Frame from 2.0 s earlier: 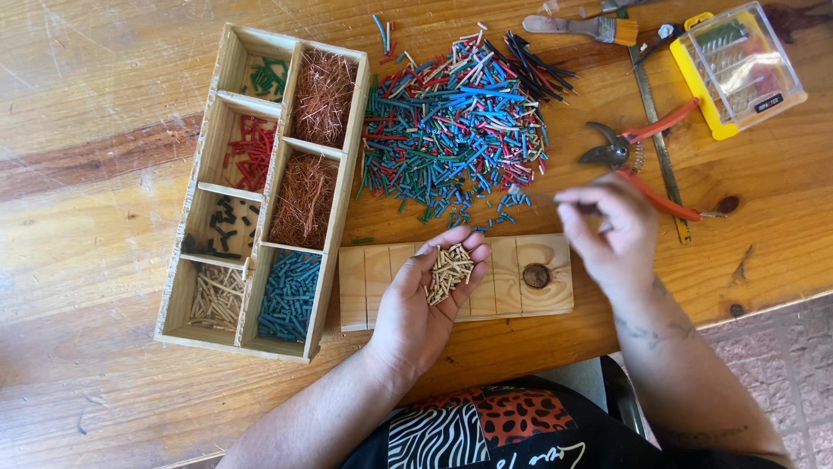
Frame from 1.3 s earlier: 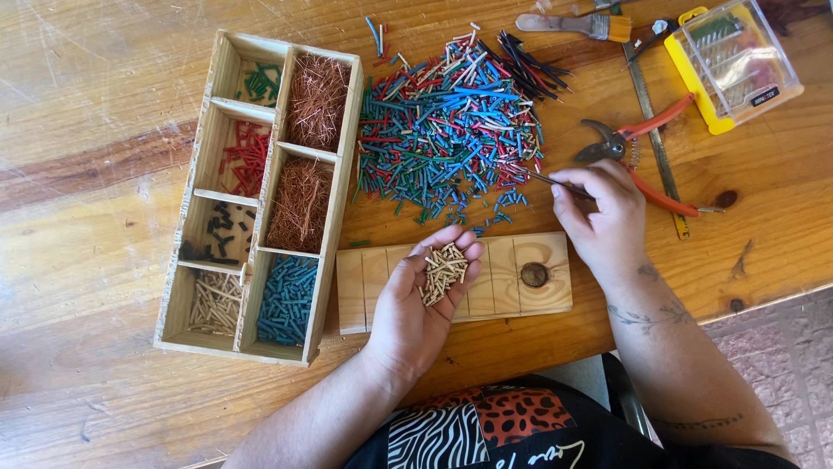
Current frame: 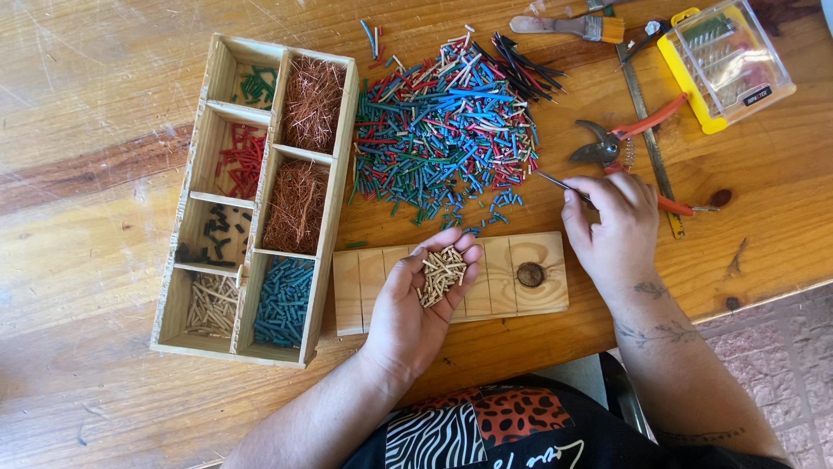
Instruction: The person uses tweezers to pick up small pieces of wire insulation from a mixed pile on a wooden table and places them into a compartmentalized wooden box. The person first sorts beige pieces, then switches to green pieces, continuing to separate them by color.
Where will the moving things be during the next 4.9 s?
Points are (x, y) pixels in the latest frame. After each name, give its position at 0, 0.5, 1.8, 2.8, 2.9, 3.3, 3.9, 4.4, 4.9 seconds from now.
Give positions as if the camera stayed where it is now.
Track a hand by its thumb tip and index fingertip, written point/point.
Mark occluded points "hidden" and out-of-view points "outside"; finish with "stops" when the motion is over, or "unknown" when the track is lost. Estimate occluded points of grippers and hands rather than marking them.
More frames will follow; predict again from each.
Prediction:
metal tweezers: (569, 189) (563, 189) (564, 203) (561, 218) (569, 187) (557, 186) (527, 252) (557, 177) (554, 208)
right hand: (571, 191)/(567, 184) (566, 191)/(562, 184) (567, 205)/(562, 196) (561, 219)/(554, 211) (575, 190)/(571, 179) (561, 189)/(557, 182) (529, 253)/(518, 247) (563, 179)/(560, 172) (555, 213)/(550, 208)

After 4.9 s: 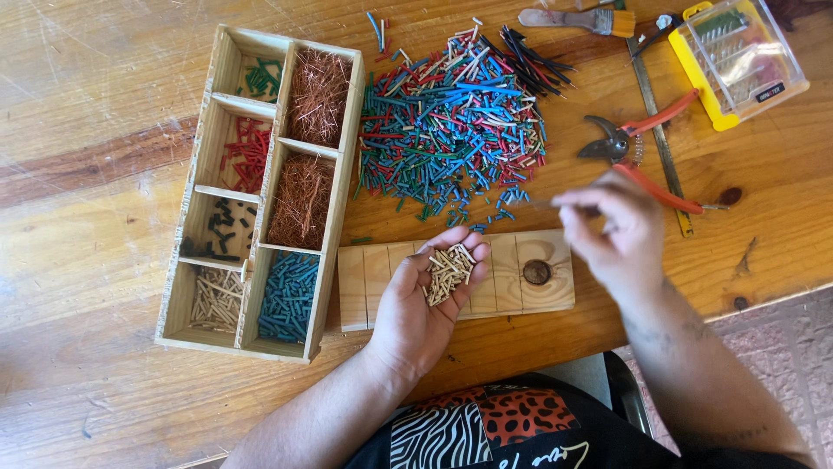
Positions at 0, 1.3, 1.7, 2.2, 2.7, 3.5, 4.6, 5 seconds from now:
metal tweezers: (562, 205) (553, 184) (548, 173) (549, 169) (556, 168) (524, 246) (528, 241) (554, 167)
right hand: (563, 210)/(558, 205) (569, 182)/(562, 176) (558, 173)/(551, 169) (556, 166)/(549, 163) (564, 166)/(554, 163) (523, 248)/(513, 244) (535, 243)/(526, 240) (564, 170)/(560, 166)

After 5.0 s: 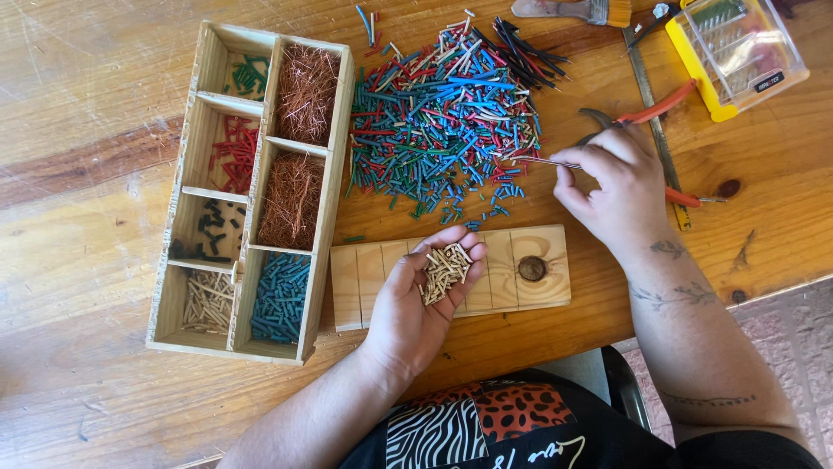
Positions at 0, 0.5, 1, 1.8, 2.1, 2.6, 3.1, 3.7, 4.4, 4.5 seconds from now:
metal tweezers: (549, 160) (530, 225) (547, 169) (550, 165) (546, 158) (551, 161) (540, 169) (538, 162) (484, 262) (484, 258)
right hand: (559, 164)/(555, 159) (538, 228)/(533, 218) (553, 175)/(551, 167) (563, 164)/(559, 160) (560, 155)/(553, 153) (559, 164)/(554, 157) (552, 171)/(541, 169) (549, 165)/(542, 158) (489, 263)/(480, 255) (489, 262)/(482, 252)

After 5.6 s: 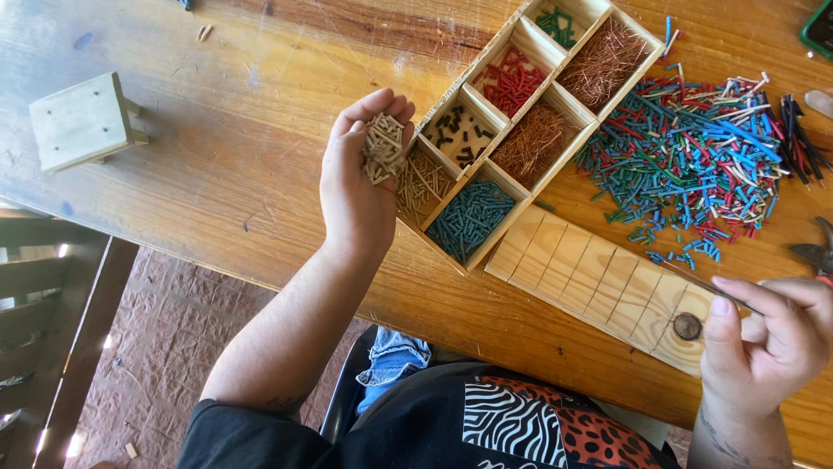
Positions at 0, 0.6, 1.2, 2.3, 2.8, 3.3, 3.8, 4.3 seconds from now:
metal tweezers: (713, 289) (706, 291) (515, 166) (666, 142) (778, 231) (732, 246) (773, 185) (719, 195)
handful of beige insulation pieces: (384, 147) (423, 182) stops
left hand: (362, 131)/(385, 99) (383, 132)/(429, 127) (394, 157)/(446, 122) (359, 144)/(389, 115) (567, 232)/(596, 242) (591, 224)/(609, 216) (617, 236)/(645, 246) (623, 244)/(654, 257)
right hand: (726, 294)/(723, 279) (711, 290)/(710, 276) (532, 163)/(512, 152) (686, 141)/(683, 131) (769, 231)/(780, 221) (719, 248)/(727, 232) (757, 181)/(773, 178) (723, 199)/(730, 186)

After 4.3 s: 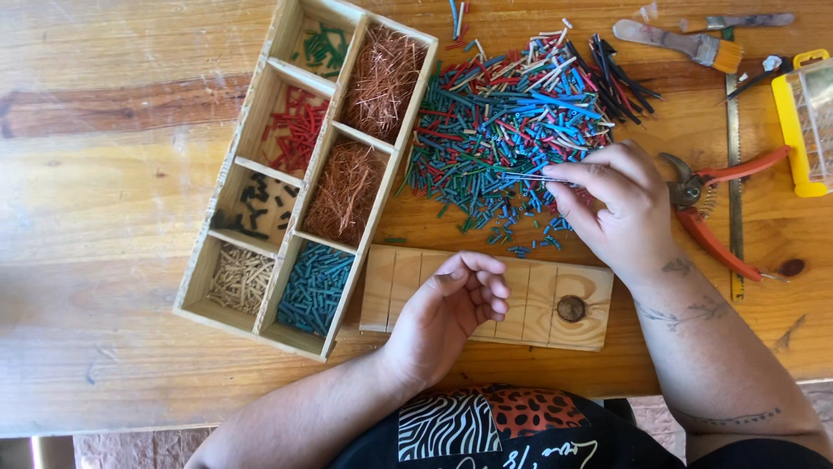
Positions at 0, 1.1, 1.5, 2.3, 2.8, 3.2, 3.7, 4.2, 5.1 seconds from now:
metal tweezers: (544, 179) (519, 236) (530, 221) (508, 223) (532, 220) (518, 233) (512, 252) (486, 272) (508, 262)
small bunch of green insulation pieces: hidden (446, 233) (412, 257) (407, 254) (404, 250) (417, 281) (400, 271) (410, 266) (416, 270)
left hand: (462, 271)/(498, 271) (407, 226)/(453, 194) (374, 244)/(420, 226) (389, 247)/(419, 221) (382, 245)/(417, 215) (396, 274)/(436, 248) (382, 266)/(413, 234) (386, 261)/(423, 228) (399, 262)/(436, 236)
right hand: (550, 179)/(548, 168) (540, 235)/(528, 226) (542, 219)/(534, 212) (519, 218)/(509, 218) (546, 222)/(541, 210) (521, 229)/(514, 226) (516, 252)/(509, 243) (503, 274)/(492, 264) (525, 259)/(520, 257)

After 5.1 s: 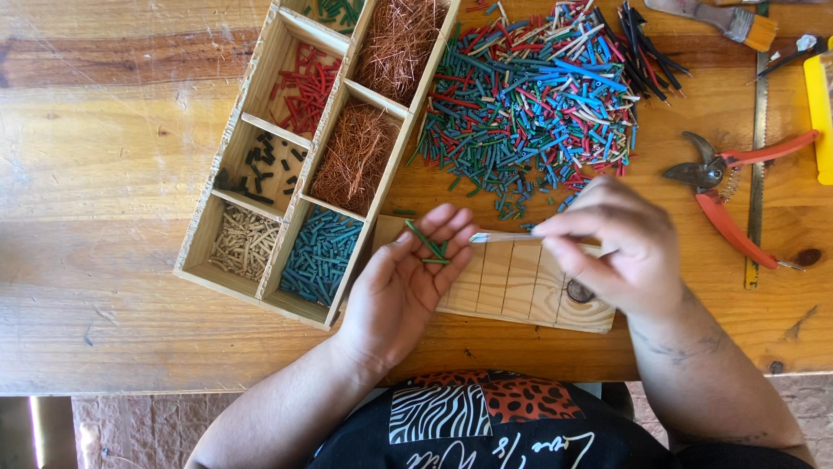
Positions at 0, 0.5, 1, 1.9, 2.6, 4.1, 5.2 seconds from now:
metal tweezers: (526, 237) (547, 208) (562, 204) (555, 258) (578, 253) (556, 213) (529, 217)
left hand: (412, 234)/(450, 209) (405, 233)/(443, 210) (405, 237)/(443, 213) (411, 242)/(447, 221) (409, 230)/(449, 210) (414, 236)/(454, 217) (398, 236)/(433, 203)
right hand: (543, 235)/(539, 233) (557, 205)/(559, 203) (567, 199)/(566, 201) (539, 250)/(541, 249) (573, 245)/(577, 246) (562, 212)/(556, 207) (538, 219)/(534, 207)

